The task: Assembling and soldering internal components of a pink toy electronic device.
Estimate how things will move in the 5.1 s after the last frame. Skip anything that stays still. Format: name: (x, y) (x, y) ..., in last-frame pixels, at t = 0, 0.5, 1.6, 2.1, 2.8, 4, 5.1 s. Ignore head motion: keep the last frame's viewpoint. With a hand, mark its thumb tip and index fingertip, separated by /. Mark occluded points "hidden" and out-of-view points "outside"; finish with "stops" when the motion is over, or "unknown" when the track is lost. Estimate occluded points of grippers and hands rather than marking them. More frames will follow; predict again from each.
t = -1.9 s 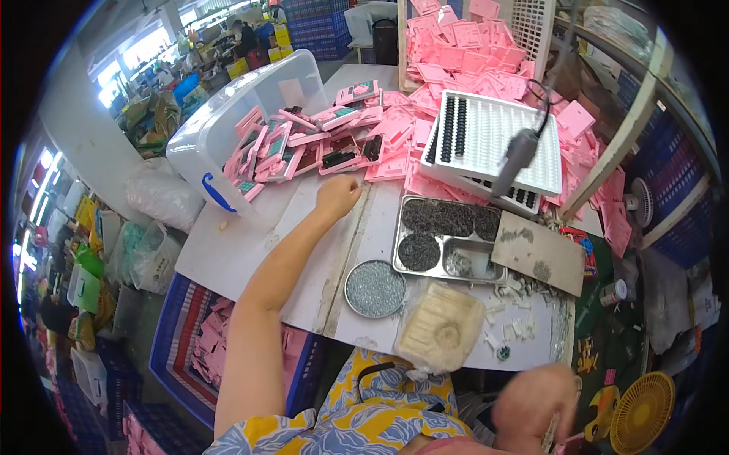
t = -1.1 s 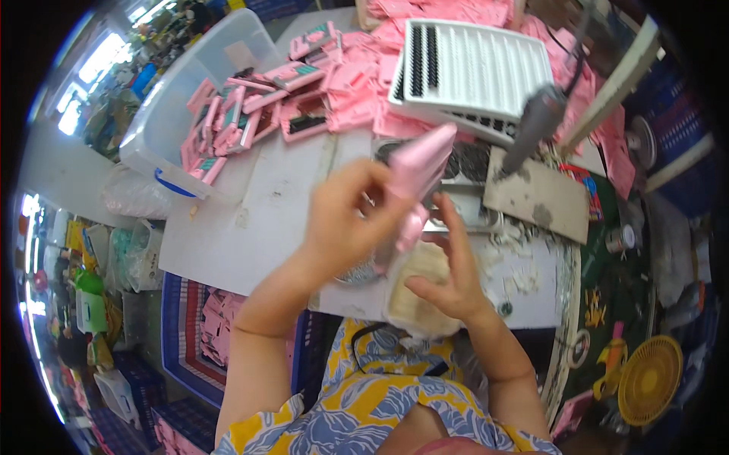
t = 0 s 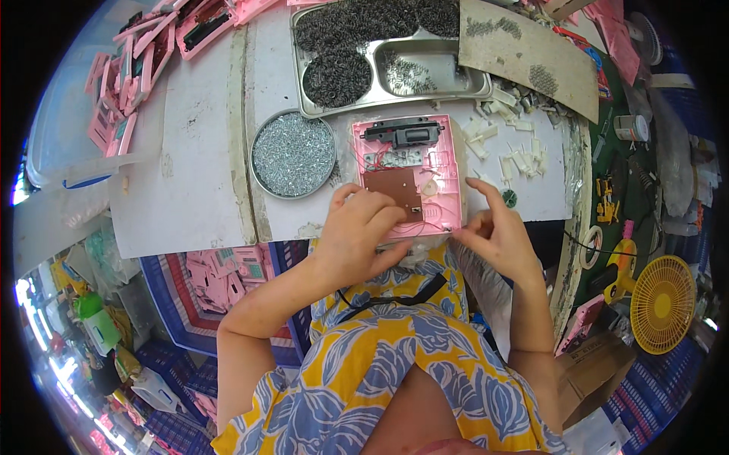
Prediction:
small round speaker: hidden hidden hidden hidden hidden (446, 212) (427, 213)
left hand: (401, 245)/(401, 220) (409, 241)/(409, 232) (414, 269)/(431, 253) (359, 233)/(356, 235) (378, 243)/(389, 222) (373, 247)/(390, 229) (427, 80)/(424, 75)
right hand: (457, 232)/(469, 184) (439, 222)/(428, 213) (433, 262)/(429, 227) (392, 242)/(390, 226) (451, 204)/(445, 183) (455, 215)/(456, 203) (504, 167)/(518, 166)

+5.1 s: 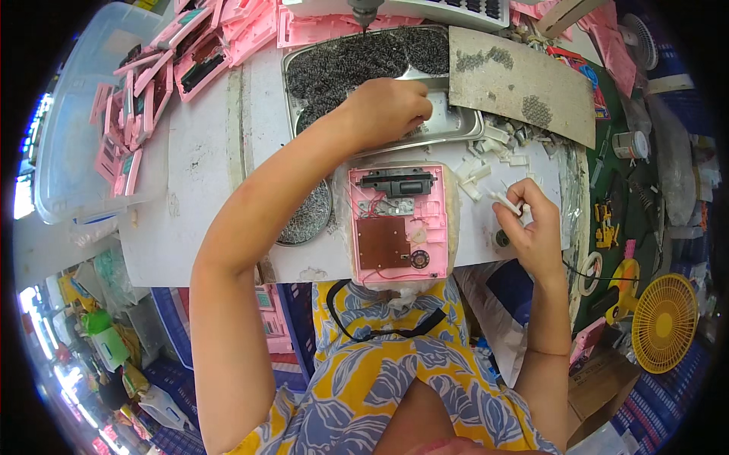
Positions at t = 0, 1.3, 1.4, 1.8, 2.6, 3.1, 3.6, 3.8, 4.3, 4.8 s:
white plastic latch piece: (508, 205) (495, 235) (489, 228) (426, 234) stops
small silver motor: hidden hidden hidden hidden hidden (528, 167) (491, 256) (529, 243) (553, 219) (502, 235)
left hand: (420, 121)/(417, 116) (419, 235)/(413, 231) (420, 243)/(418, 237) (408, 269)/(413, 257) (408, 286)/(421, 236) (428, 256)/(425, 213) (487, 264)/(482, 250) (505, 110)/(500, 103) (520, 92)/(520, 88) (454, 226)/(465, 219)
right hand: (498, 208)/(512, 206) (499, 251)/(497, 224) (485, 245)/(491, 221) (447, 244)/(443, 227) (468, 227)/(461, 210) (527, 180)/(533, 172) (499, 269)/(501, 256) (531, 265)/(530, 239) (549, 234)/(551, 203) (504, 247)/(503, 225)

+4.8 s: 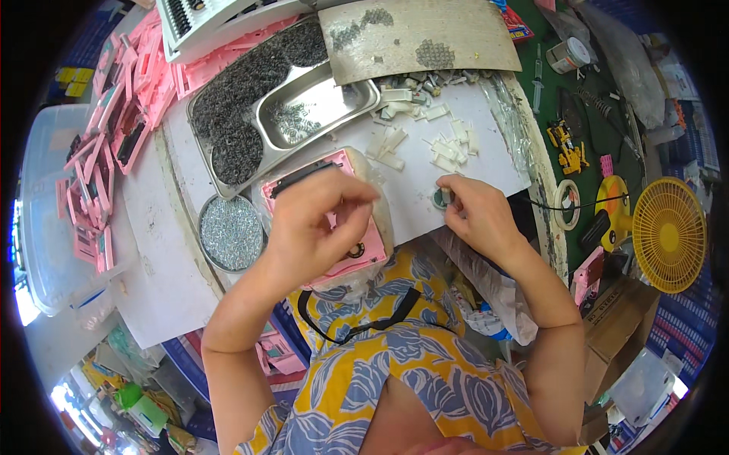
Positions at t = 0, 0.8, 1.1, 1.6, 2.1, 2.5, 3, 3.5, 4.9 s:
small silver motor: (445, 196) (379, 239) (391, 238) (425, 200) (423, 199) (450, 196) (489, 179) (495, 182) (379, 265)
left hand: (364, 207)/(370, 196) (372, 260)/(358, 225) (371, 265)/(359, 232) (322, 225)/(322, 214) (314, 226)/(313, 218) (308, 225)/(307, 218) (338, 110)/(335, 102) (424, 38)/(422, 36) (369, 287)/(355, 251)
right hand: (453, 207)/(443, 185) (384, 256)/(372, 221) (389, 257)/(383, 219) (420, 217)/(421, 181) (420, 217)/(419, 182) (445, 215)/(447, 179) (484, 197)/(487, 161) (490, 202)/(494, 168) (381, 283)/(373, 247)

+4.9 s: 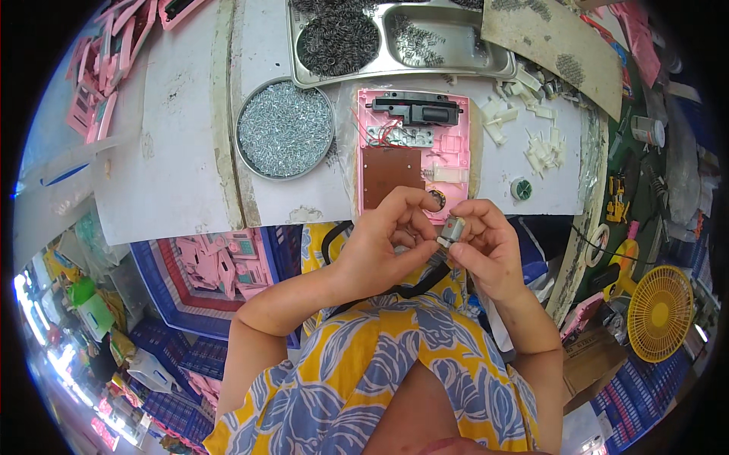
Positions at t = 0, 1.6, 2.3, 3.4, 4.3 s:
small silver motor: (452, 230) (458, 182) (452, 145) hidden hidden
left hand: (431, 248)/(433, 205) (405, 219)/(400, 206) (355, 164)/(355, 155) (377, 162)/(378, 151) (369, 169)/(369, 160)
right hand: (449, 249)/(450, 208) (464, 198)/(468, 178) (467, 153)/(467, 135) (422, 149)/(427, 141) (443, 156)/(447, 151)

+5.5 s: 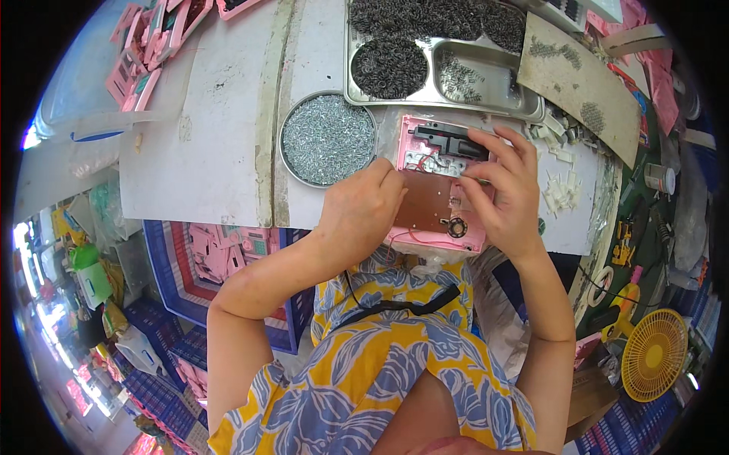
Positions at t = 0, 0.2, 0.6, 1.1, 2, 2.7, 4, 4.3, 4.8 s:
black soldering iron: hidden hidden hidden hidden hidden hidden (601, 270) (529, 255) (535, 219)
left hand: (400, 191)/(400, 187) (398, 144)/(397, 134) (452, 16)/(447, 7) (544, 86)/(538, 78) (379, 140)/(383, 131) (470, 199)/(471, 190) (464, 190)/(464, 181) (468, 190)/(470, 183) (471, 200)/(479, 190)
right hand: (468, 183)/(474, 177) (470, 194)/(475, 188) (462, 206)/(467, 197) (450, 207)/(455, 198) (483, 181)/(491, 178) (486, 202)/(504, 203) (612, 280)/(617, 261) (519, 256)/(537, 250) (506, 241)/(538, 214)

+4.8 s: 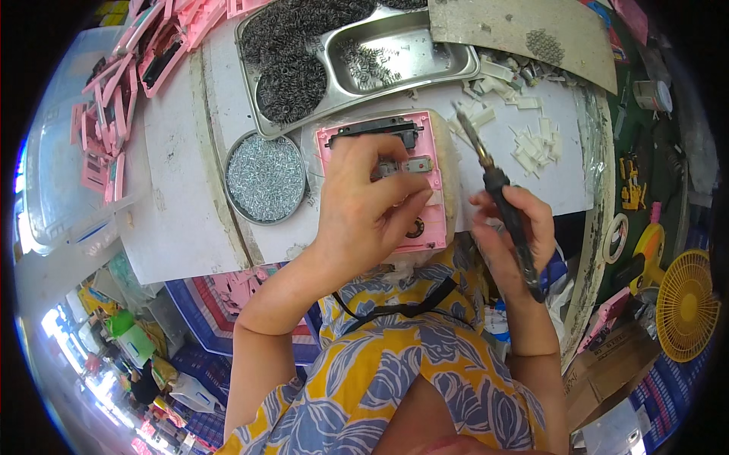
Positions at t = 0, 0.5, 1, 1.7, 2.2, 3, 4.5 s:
black soldering iron: (500, 193) (465, 161) (513, 209) (488, 235) (484, 235) (498, 227) (469, 225)
left hand: (417, 194)/(420, 182) (421, 197)/(424, 198) (416, 179)/(416, 173) (417, 178)/(416, 169) (417, 178)/(417, 170) (420, 178)/(413, 171) (423, 168)/(413, 166)
right hand: (472, 227)/(501, 188) (433, 197)/(458, 145) (485, 227)/(513, 205) (475, 240)/(491, 225) (473, 242)/(490, 234) (487, 235)/(506, 222) (465, 229)/(474, 225)

